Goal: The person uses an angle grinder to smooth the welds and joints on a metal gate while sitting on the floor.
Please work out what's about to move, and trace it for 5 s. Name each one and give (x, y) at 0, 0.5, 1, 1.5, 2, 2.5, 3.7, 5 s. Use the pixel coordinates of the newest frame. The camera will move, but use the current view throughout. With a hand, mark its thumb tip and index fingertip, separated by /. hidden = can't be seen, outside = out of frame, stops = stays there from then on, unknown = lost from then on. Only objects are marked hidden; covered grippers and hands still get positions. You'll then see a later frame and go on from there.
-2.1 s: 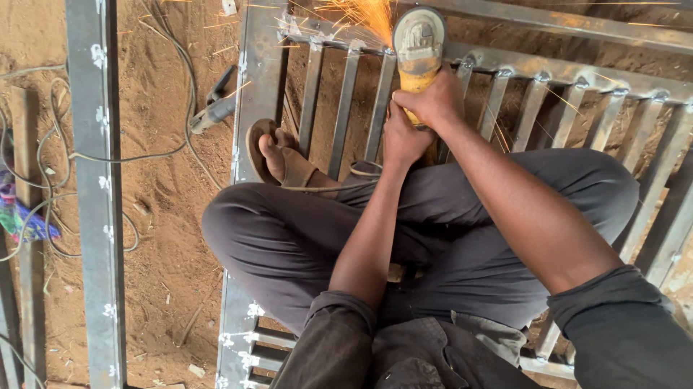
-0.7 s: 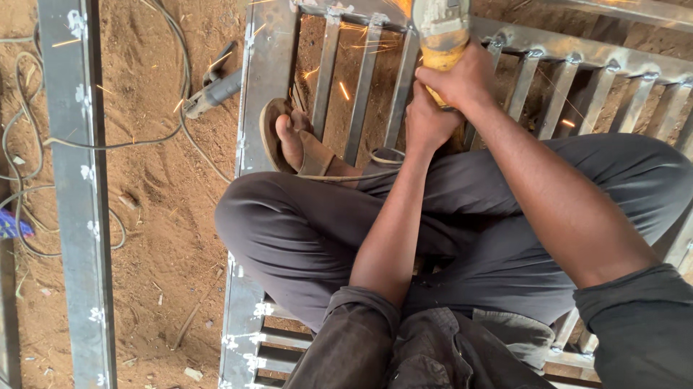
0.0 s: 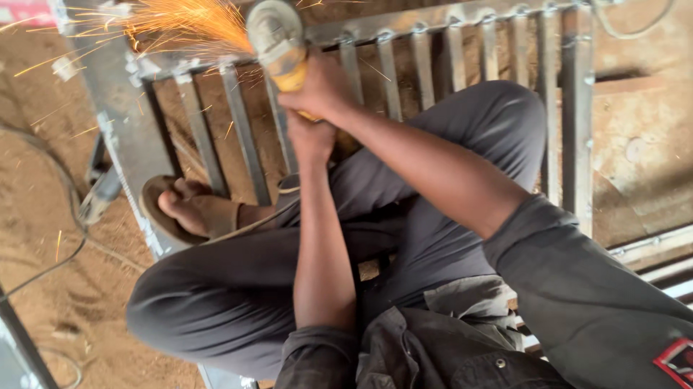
yellow angle grinder: (287, 71) (288, 74) (289, 70) (308, 70) (306, 68) (310, 68) (313, 59) (291, 56)
left hand: (334, 108)/(293, 91) (337, 108)/(301, 91) (335, 111)/(296, 94) (349, 114)/(307, 92) (351, 111)/(308, 95) (356, 110)/(309, 92) (353, 109)/(309, 93) (328, 101)/(290, 83)
right hand: (281, 95)/(302, 54) (284, 101)/(306, 60) (284, 97)/(303, 66) (293, 94)/(313, 59) (295, 91)/(316, 55) (298, 90)/(313, 63) (298, 83)/(308, 66) (281, 82)/(295, 66)

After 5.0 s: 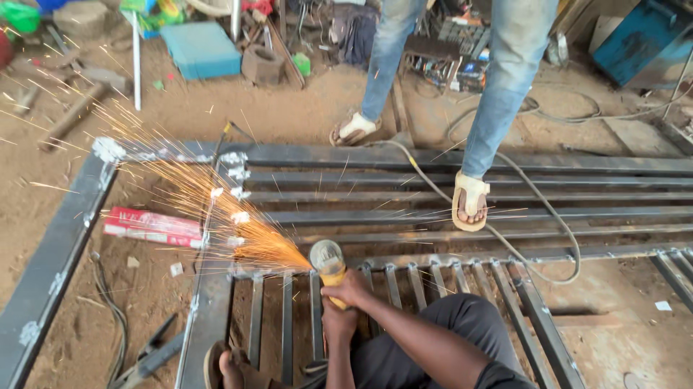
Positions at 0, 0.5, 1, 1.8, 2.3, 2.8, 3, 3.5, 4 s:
yellow angle grinder: (332, 274) (324, 277) (321, 274) (326, 276) (324, 279) (321, 276) (322, 275) (322, 273) (320, 267)
right hand: (323, 291)/(333, 281) (316, 294)/(324, 283) (314, 292)/(325, 277) (317, 295)/(325, 282) (316, 295)/(326, 280) (314, 293)/(325, 277) (314, 292)/(325, 277) (314, 288)/(323, 273) (310, 284)/(321, 271)

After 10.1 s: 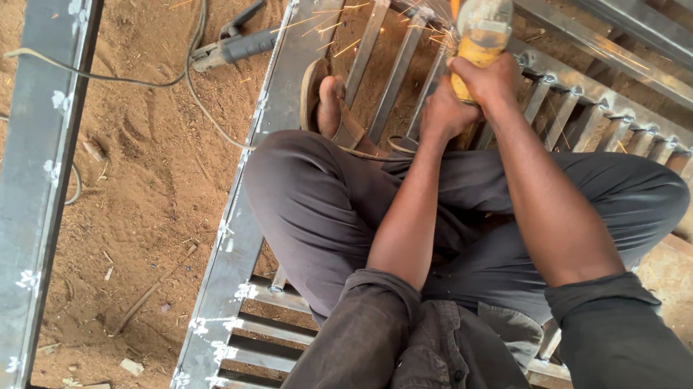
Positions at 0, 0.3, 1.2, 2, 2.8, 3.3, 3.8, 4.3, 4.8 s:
yellow angle grinder: (478, 52) (480, 50) (475, 49) (474, 41) (524, 37) (556, 53) (541, 53) (528, 52) (487, 62)
left hand: (484, 111)/(453, 79) (485, 111)/(455, 77) (486, 109)/(457, 81) (486, 101)/(450, 76) (530, 100)/(493, 69) (559, 77)/(543, 37) (573, 47)/(551, 30) (555, 72)/(514, 38) (514, 103)/(474, 76)
right hand: (455, 63)/(467, 58) (456, 63)/(468, 59) (452, 59)/(470, 54) (451, 56)/(465, 48) (497, 51)/(507, 38) (556, 31)/(570, 26) (521, 47)/(537, 39) (503, 59)/(521, 51) (465, 75)/(489, 61)

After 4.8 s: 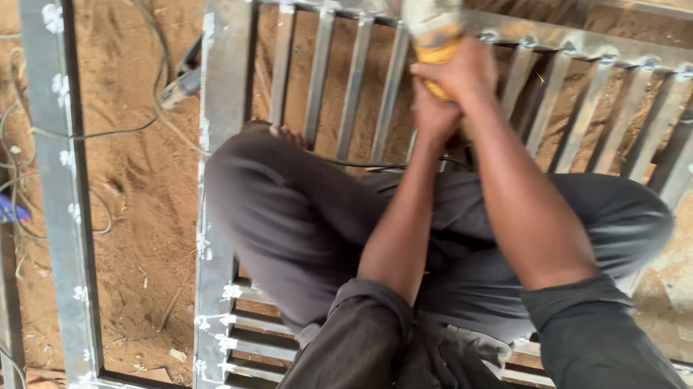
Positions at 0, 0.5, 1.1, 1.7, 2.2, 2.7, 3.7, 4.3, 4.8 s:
yellow angle grinder: (437, 49) (459, 37) (465, 40) (455, 40) (452, 43) (462, 36) (462, 30) (460, 36) (464, 35)
left hand: (474, 88)/(430, 65) (486, 84)/(448, 56) (498, 83)/(455, 58) (490, 81)/(451, 61) (486, 85)/(449, 60) (490, 82)/(457, 56) (496, 80)/(447, 49) (497, 81)/(451, 57) (500, 83)/(457, 54)
right hand: (415, 69)/(443, 45) (431, 60)/(461, 31) (441, 56)/(470, 29) (437, 60)/(466, 35) (435, 59)/(467, 32) (439, 54)/(465, 37) (441, 54)/(464, 31) (445, 51)/(476, 25) (444, 53)/(474, 24)

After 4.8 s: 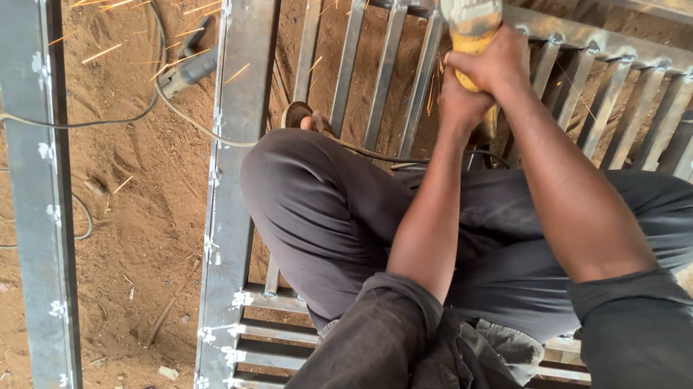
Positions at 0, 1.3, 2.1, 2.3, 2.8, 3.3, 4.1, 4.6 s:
yellow angle grinder: (472, 39) (472, 37) (471, 37) (472, 37) (473, 34) (465, 38) (502, 57) (495, 57)
left hand: (506, 90)/(463, 58) (504, 86)/(464, 59) (502, 83)/(461, 58) (503, 86)/(463, 59) (505, 82)/(463, 60) (503, 83)/(461, 57) (522, 106)/(477, 76) (516, 106)/(477, 75)
right hand: (451, 56)/(481, 28) (451, 55)/(481, 31) (446, 56)/(476, 28) (450, 53)/(482, 27) (453, 53)/(486, 26) (447, 60)/(477, 34) (476, 71)/(502, 57) (469, 69)/(510, 51)

